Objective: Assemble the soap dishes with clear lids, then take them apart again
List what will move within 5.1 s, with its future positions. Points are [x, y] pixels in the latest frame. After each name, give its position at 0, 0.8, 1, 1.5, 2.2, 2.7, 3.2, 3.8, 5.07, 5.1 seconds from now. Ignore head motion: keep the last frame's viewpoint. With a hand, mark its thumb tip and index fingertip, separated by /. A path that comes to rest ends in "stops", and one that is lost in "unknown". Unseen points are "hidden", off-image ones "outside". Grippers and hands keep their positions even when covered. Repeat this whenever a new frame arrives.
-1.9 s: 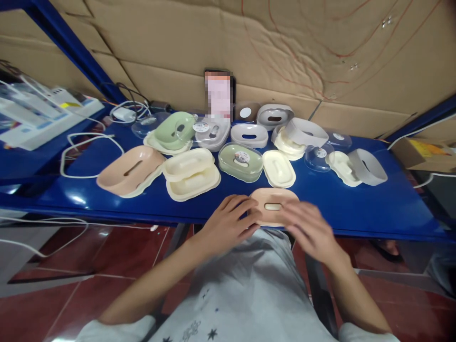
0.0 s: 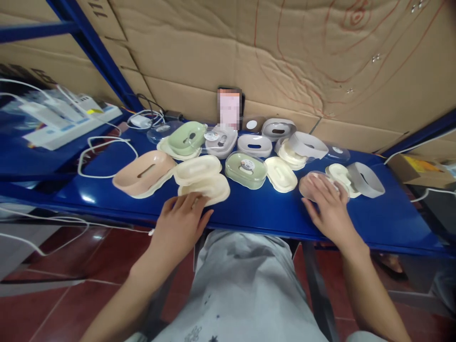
cream soap dish base: [207, 191] [234, 206] [223, 199] [218, 197] [218, 197] [218, 197] [220, 197] [220, 197] [226, 195] [226, 195]
cream soap dish base: [281, 174] [285, 200] [281, 201] [275, 203] [285, 214] hidden hidden hidden hidden hidden
peach soap dish: [144, 172] [144, 172] [144, 172] [147, 169] [280, 199] [276, 203] [271, 204] stops
gray soap dish: [254, 144] [254, 144] [254, 144] [254, 144] [254, 144] [254, 144] [251, 144] [290, 167] [284, 191] [285, 191]
left hand: [209, 208]/[209, 200] [230, 221]/[233, 219] [222, 216]/[224, 212] [145, 176]/[142, 171] [275, 214]/[281, 210] [240, 216]/[247, 204] [224, 213]/[228, 209] [223, 213]/[227, 209] [228, 211]/[233, 207] [228, 211]/[234, 207]
right hand: [304, 199]/[300, 181] [296, 224]/[294, 215] [292, 224]/[287, 215] [289, 225]/[283, 217] [288, 223]/[287, 203] [287, 225]/[281, 210] [257, 154]/[255, 148] [302, 197]/[296, 180] [293, 210]/[287, 199] [293, 210]/[287, 199]

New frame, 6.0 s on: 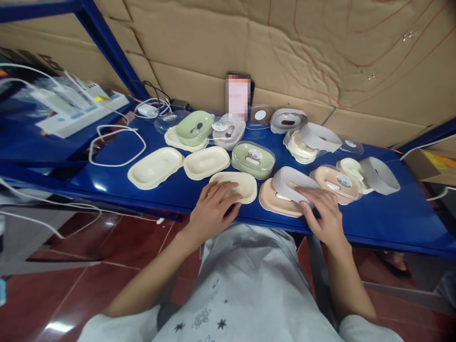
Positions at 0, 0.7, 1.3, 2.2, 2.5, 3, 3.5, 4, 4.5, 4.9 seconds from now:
cream soap dish base: [234, 187] [233, 187] [233, 187] [225, 184] [227, 190] [224, 197] hidden hidden hidden hidden
gray soap dish: [295, 185] [296, 185] [296, 185] [299, 183] [295, 171] [252, 198] [234, 196] [240, 195] stops
clear lid with sticker: [224, 126] [224, 126] [224, 126] [224, 126] [224, 126] [224, 126] [224, 126] [224, 126] [223, 127] [241, 189]
left hand: [237, 203]/[241, 199] [236, 204]/[241, 199] [237, 203]/[241, 199] [231, 198]/[234, 196] [231, 204]/[234, 202] [219, 210]/[217, 179] [221, 213]/[225, 188] [166, 175]/[152, 155] [216, 142]/[216, 122] [230, 206]/[237, 185]
right hand: [302, 204]/[297, 193] [302, 203]/[297, 193] [302, 203]/[297, 193] [304, 204]/[298, 192] [302, 190]/[297, 179] [260, 218]/[251, 210] [241, 216]/[224, 211] [256, 222]/[249, 199] [277, 210]/[270, 195] [262, 216]/[265, 186]

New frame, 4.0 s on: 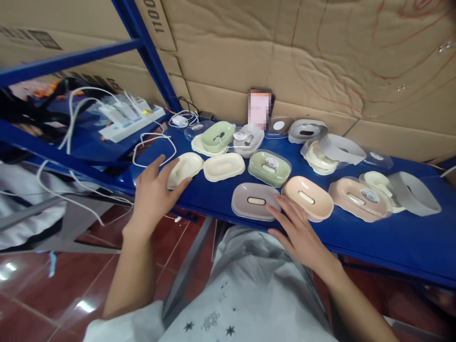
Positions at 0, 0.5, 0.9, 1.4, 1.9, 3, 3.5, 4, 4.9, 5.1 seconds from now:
cream soap dish base: [183, 169] [183, 169] [183, 169] [183, 169] [183, 169] [187, 175] [185, 172] [290, 244] [299, 217] [297, 215]
gray soap dish: [256, 201] [256, 201] [256, 201] [258, 201] [258, 202] [262, 195] [244, 185] stops
clear lid with sticker: [244, 136] [243, 136] [258, 196] [260, 197] [259, 197] [263, 190] [245, 180] stops
gray soap dish: [414, 193] [414, 193] [414, 193] [414, 193] [414, 193] [414, 193] [414, 193] [410, 191] [424, 194] [428, 200]
left hand: [192, 178]/[183, 159] [237, 149]/[238, 131] [247, 211]/[255, 192] [253, 218]/[263, 193] [252, 219]/[261, 195] [192, 186]/[189, 181] [187, 188]/[183, 183] [265, 256]/[266, 258] [285, 234]/[287, 230] [281, 231]/[284, 230]
right hand: [270, 229]/[265, 206] [293, 220]/[286, 204] [278, 225]/[282, 195] [274, 222]/[271, 198] [274, 221]/[267, 198] [274, 216]/[275, 190] [371, 220]/[381, 201] [397, 201]/[414, 192] [416, 209]/[425, 201] [419, 209]/[423, 202]

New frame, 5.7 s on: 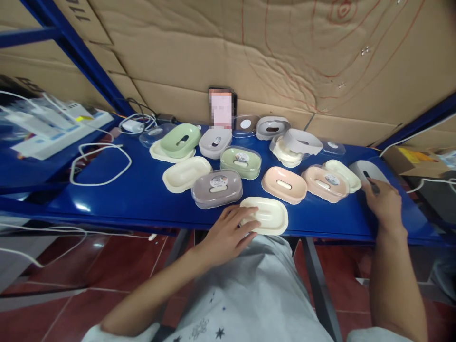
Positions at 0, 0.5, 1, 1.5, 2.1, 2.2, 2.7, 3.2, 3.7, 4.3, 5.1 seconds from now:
peach soap dish: [284, 185] [284, 185] [284, 185] [284, 185] [284, 185] [284, 185] [284, 185] [284, 185] [284, 185] [284, 185] [268, 206]
cream soap dish base: [264, 216] [262, 225] [259, 223] [256, 221] hidden hidden hidden hidden hidden hidden hidden
gray soap dish: [368, 176] [271, 216] [258, 206] [254, 202] [251, 206] [251, 206] [248, 207] [248, 209] [248, 215] [368, 204] [376, 186]
clear lid with sticker: [245, 124] [245, 124] [245, 124] [245, 124] [245, 124] [244, 124] [244, 123] [263, 200] [263, 205] [375, 197] hidden
left hand: [255, 232]/[259, 225] [253, 229]/[259, 212] [252, 226]/[255, 214] [248, 220]/[250, 203] [250, 221]/[251, 213] [249, 221]/[250, 213] [249, 221]/[250, 213] [248, 220]/[246, 196] [249, 224]/[249, 202] [259, 222]/[271, 205] [265, 222]/[266, 216]
right hand: [364, 182]/[367, 177] [291, 236]/[280, 227] [277, 228]/[264, 217] [277, 220]/[263, 209] [256, 144]/[257, 136] [240, 121]/[253, 122] [248, 117]/[248, 116] [264, 227]/[257, 202] [261, 229]/[257, 204] [353, 212]/[388, 194] [332, 134]/[336, 129]

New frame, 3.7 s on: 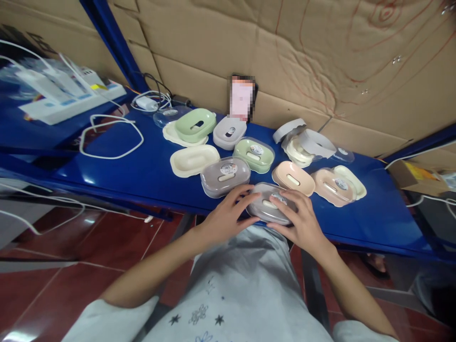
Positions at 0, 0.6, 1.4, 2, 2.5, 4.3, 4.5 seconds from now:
peach soap dish: [294, 179] [294, 179] [280, 202] [280, 204] [280, 205] [369, 159] [369, 159]
gray soap dish: [270, 205] [384, 210] [402, 196] stops
clear lid with sticker: [272, 200] [382, 206] hidden hidden [395, 191] stops
clear lid with sticker: [343, 154] [343, 154] [348, 154] [386, 167] [283, 200] [364, 155] [364, 155]
cream soap dish base: [351, 181] [351, 181] [351, 181] [351, 181] [351, 181] hidden [371, 175]
left hand: [258, 217]/[262, 195] [269, 216]/[283, 201] [273, 217]/[274, 211] [267, 217]/[277, 195] [273, 222]/[278, 185] [280, 136]/[289, 120] [278, 131]/[279, 117]
right hand: [269, 223]/[270, 198] [359, 218]/[397, 205] [346, 141]/[350, 136] [375, 173]/[384, 161] [281, 223]/[286, 198] unknown

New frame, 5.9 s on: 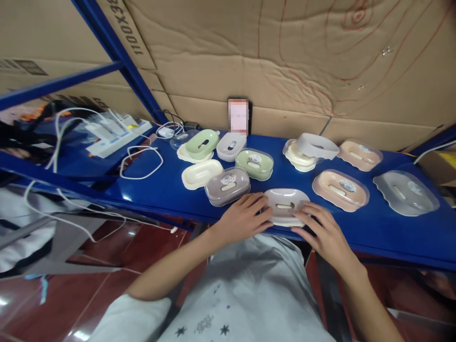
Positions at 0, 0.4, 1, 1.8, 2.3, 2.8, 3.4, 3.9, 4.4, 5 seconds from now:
gray soap dish: [286, 205] [283, 207] [283, 204] [284, 203] [287, 205] [286, 203] [285, 126] [267, 142] stops
clear lid with sticker: [182, 139] [182, 139] [180, 139] [284, 195] [287, 199] [287, 198] [285, 121] [268, 138] stops
gray soap dish: [318, 145] [318, 145] [318, 145] [318, 145] [318, 145] [318, 145] [317, 147] [317, 148] [299, 193] [283, 200]
left hand: [271, 225]/[273, 214] [226, 193]/[234, 184] [184, 148]/[182, 136] [271, 214]/[279, 198] [277, 219]/[282, 203] [278, 218]/[285, 199] [272, 217]/[279, 201] [272, 219]/[278, 211] [276, 227]/[281, 203] [276, 221]/[272, 212]
right hand: [295, 229]/[291, 211] [296, 226]/[288, 215] [295, 223]/[288, 213] [296, 220]/[306, 194] [299, 222]/[300, 201] [297, 220]/[300, 198] [284, 135]/[294, 116] [283, 135]/[296, 126] [289, 212]/[285, 193] [313, 160]/[312, 145]

